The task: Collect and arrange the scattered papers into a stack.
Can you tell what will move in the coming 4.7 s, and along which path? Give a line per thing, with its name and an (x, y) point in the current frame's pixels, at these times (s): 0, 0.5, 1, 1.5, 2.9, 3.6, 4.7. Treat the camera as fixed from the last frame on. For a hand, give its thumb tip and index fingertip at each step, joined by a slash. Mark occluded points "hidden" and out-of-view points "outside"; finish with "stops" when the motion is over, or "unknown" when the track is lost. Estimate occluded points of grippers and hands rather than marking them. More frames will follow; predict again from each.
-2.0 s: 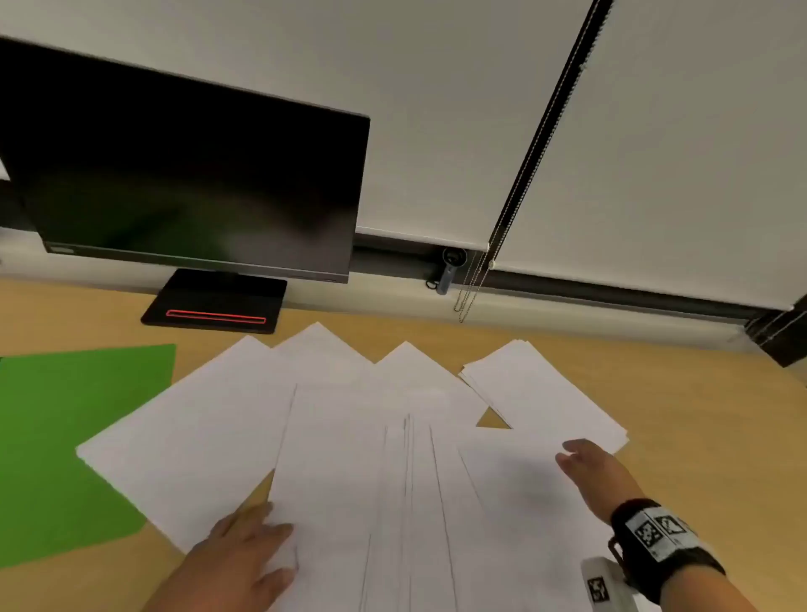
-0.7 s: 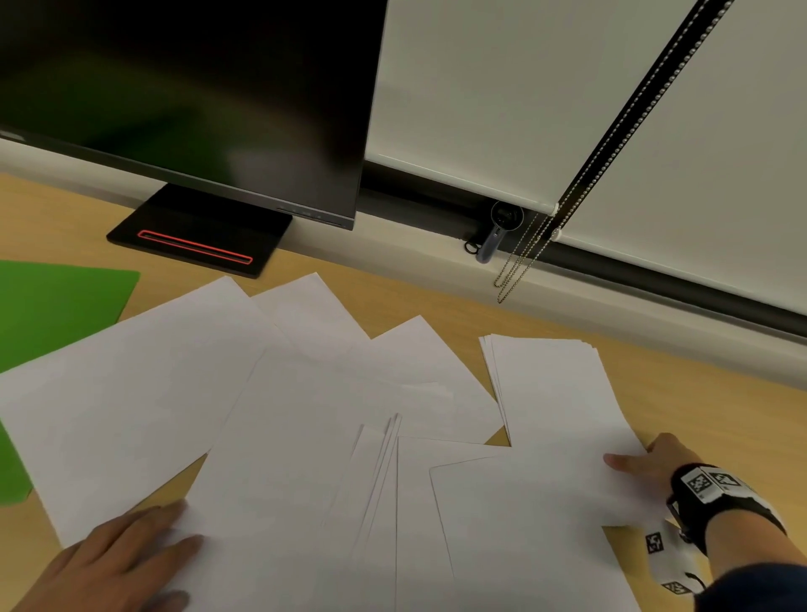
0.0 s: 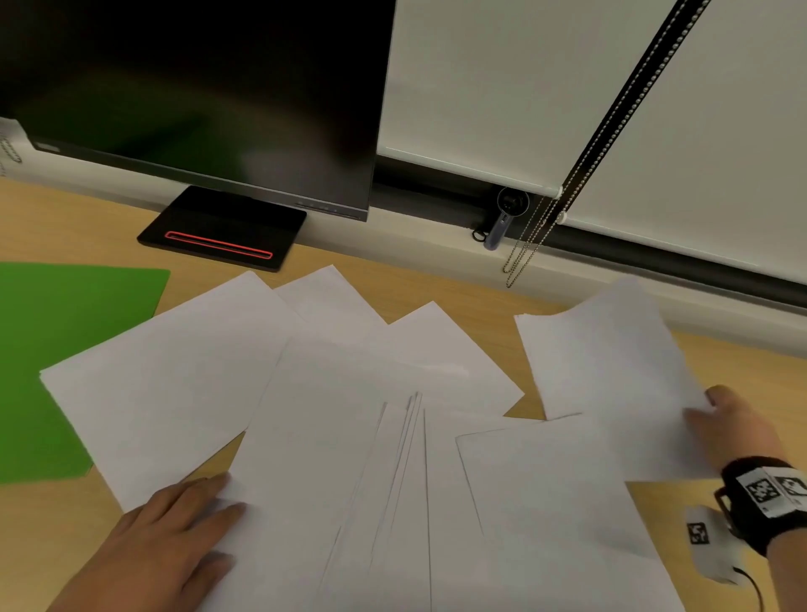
stack of white paper: (615, 385) (692, 463) (587, 503) (524, 521) (514, 552) (628, 592) (610, 600)
bunch of white sheets: (315, 454) (315, 454) (315, 454) (315, 454) (320, 493) (363, 496) (376, 522)
left hand: (230, 543)/(232, 524) (317, 518)/(324, 488) (363, 481)/(348, 464) (412, 512)/(418, 514) (247, 417)/(226, 402) (353, 418)/(353, 355) (355, 458)/(342, 398)
right hand: (680, 416)/(678, 421) (765, 552)/(761, 548) (663, 575)/(653, 566) (593, 589)/(586, 572) (576, 608)/(565, 572) outside outside

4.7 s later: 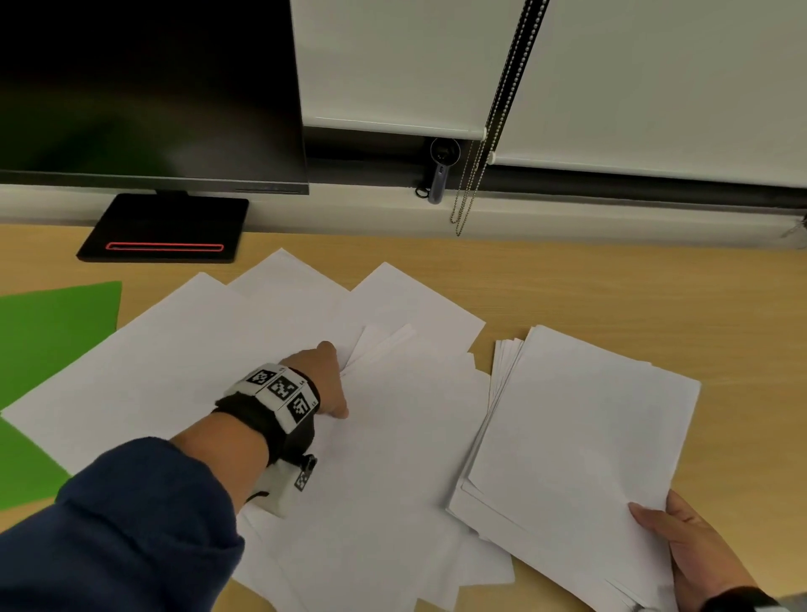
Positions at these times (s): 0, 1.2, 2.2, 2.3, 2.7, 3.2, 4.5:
stack of white paper: (583, 467) (508, 476) (478, 455) (475, 453) (482, 448) (477, 449) (474, 466)
bunch of white sheets: (145, 376) (145, 376) (170, 396) (179, 395) (169, 350) (315, 311) (404, 340)
bunch of white sheets: (410, 309) (410, 309) (410, 309) (410, 309) (410, 309) (410, 309) (419, 272)
bunch of white sheets: (378, 461) (347, 361) hidden hidden hidden hidden hidden
left hand: (347, 411)/(323, 363) (259, 336)/(263, 325) (140, 379)/(88, 351) (140, 379)/(93, 350) (101, 318)/(110, 315) (259, 302)/(273, 299) (325, 339)/(334, 326)
right hand: (625, 510)/(616, 486) (529, 486)/(514, 457) unknown

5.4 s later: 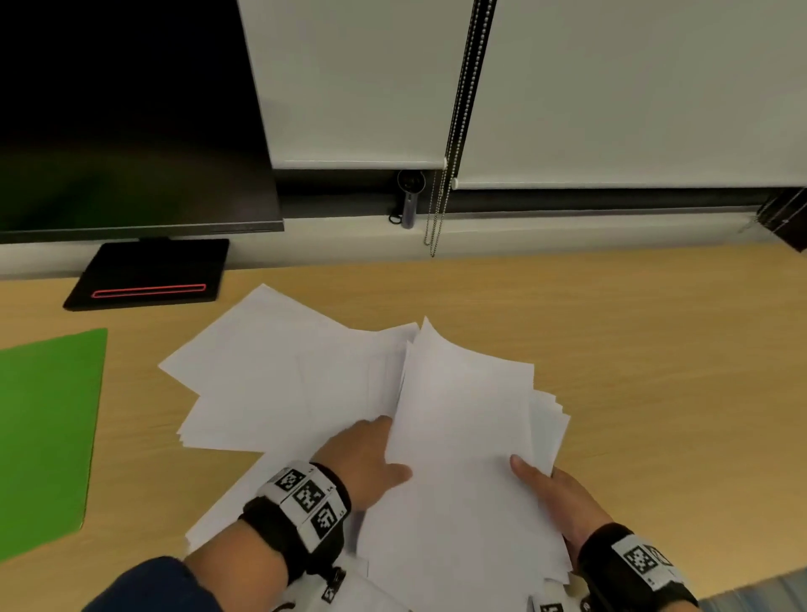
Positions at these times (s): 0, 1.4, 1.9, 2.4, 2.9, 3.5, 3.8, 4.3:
stack of white paper: (464, 473) hidden hidden hidden (452, 468) (432, 569) (429, 491) (486, 485)
bunch of white sheets: (265, 360) hidden hidden hidden (213, 365) (304, 375) hidden hidden
bunch of white sheets: (252, 505) (252, 505) (252, 505) (252, 505) (252, 505) (252, 505) (252, 505) (306, 487)

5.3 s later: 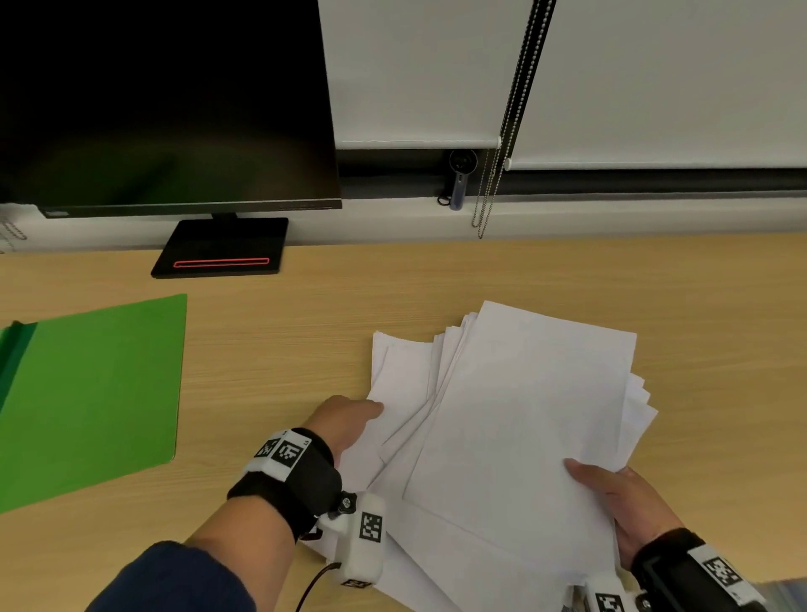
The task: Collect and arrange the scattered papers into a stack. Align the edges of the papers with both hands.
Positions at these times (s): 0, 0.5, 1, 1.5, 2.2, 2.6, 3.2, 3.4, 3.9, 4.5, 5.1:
stack of white paper: (517, 448) (519, 456) (488, 471) (445, 462) (415, 420) (401, 417) (397, 419) (401, 421) (395, 420) (396, 366) (410, 382)
bunch of white sheets: (385, 442) (380, 418) (314, 355) hidden hidden hidden hidden hidden hidden hidden hidden
left hand: (379, 404)/(357, 408) (348, 416)/(362, 398) (245, 348)/(259, 324) (395, 411)/(374, 394) (337, 461)/(338, 441) (301, 460)/(300, 427) (318, 407)/(323, 402) (312, 405)/(324, 405) (308, 437)/(315, 408) (301, 401)/(306, 363) (317, 365)/(303, 332)
right hand: (564, 469)/(549, 450) (563, 476)/(551, 454) (511, 469)/(505, 448) (487, 439)/(486, 435) (441, 454)/(424, 450) (543, 386)/(542, 391) (491, 394)/(478, 376) (487, 393)/(486, 389) (496, 391)/(498, 391) (506, 393)/(494, 366) (501, 364)/(509, 335)

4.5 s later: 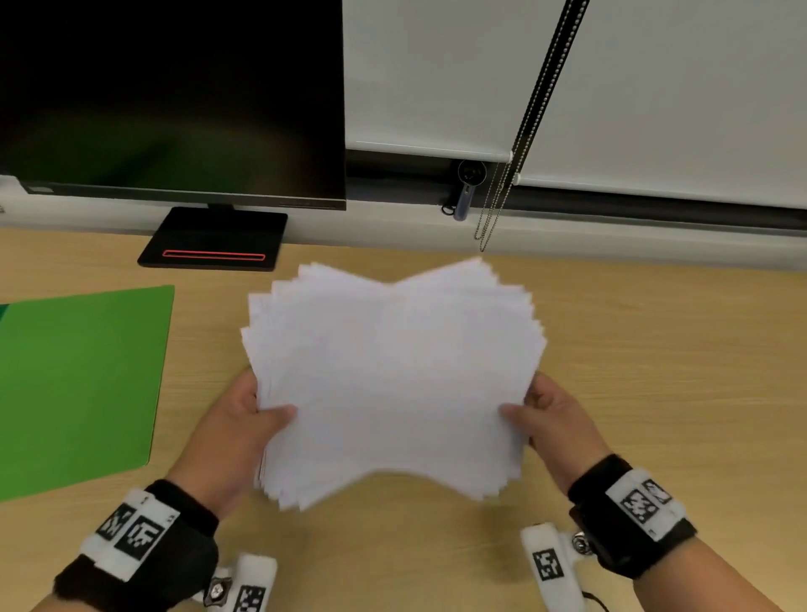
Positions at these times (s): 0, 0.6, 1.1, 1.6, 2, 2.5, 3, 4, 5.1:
stack of white paper: (393, 381) (409, 401) (406, 384) (410, 331) (405, 347) (402, 363) (399, 366) stops
left hand: (292, 412)/(300, 373) (312, 376)/(300, 341) (305, 369)/(304, 339) (309, 340)/(309, 312) (315, 363)/(288, 304) (299, 365)/(279, 291) (301, 371)/(303, 337) (291, 341)/(269, 275) (290, 362)/(290, 315)
right hand: (504, 416)/(494, 387) (504, 389)/(514, 358) (511, 365)/(509, 340) (522, 351)/(521, 317) (494, 371)/(514, 328) (512, 367)/(521, 315) (501, 371)/(501, 333) (529, 302)/(519, 312) (500, 371)/(509, 319)

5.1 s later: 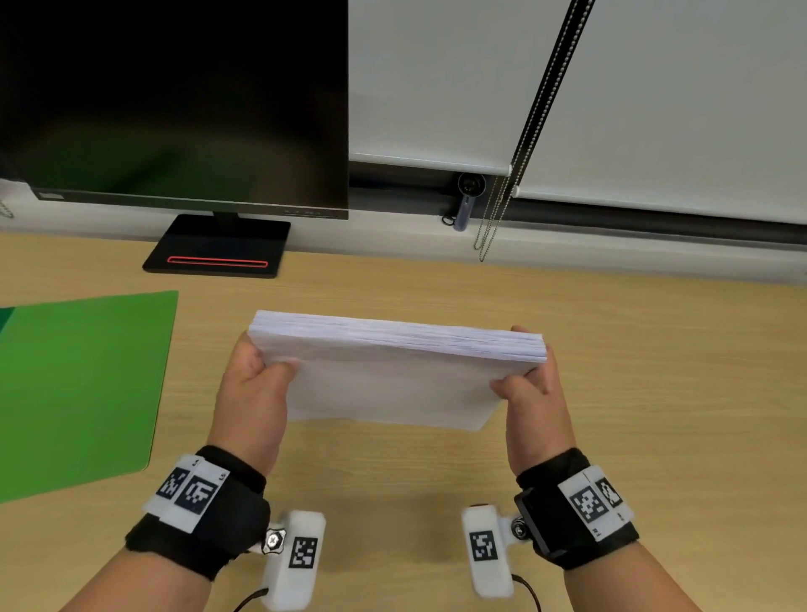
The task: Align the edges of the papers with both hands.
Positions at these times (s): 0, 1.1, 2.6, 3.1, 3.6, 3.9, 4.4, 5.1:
stack of white paper: (393, 371) (401, 374) (407, 359) (429, 310) (419, 316) (405, 348) stops
left hand: (292, 366)/(292, 321) (297, 362)/(308, 329) (379, 354)/(416, 348) (357, 272)/(370, 275) (323, 301)/(327, 283) (321, 302)/(319, 282) (302, 259)/(318, 272) (332, 317)/(330, 281)
right hand: (498, 378)/(506, 327) (497, 374)/(500, 359) (543, 338)/(535, 339) (531, 302)/(599, 251) (533, 285)/(534, 263) (518, 303)/(516, 287) (539, 289)/(519, 295) (523, 300)/(514, 278)

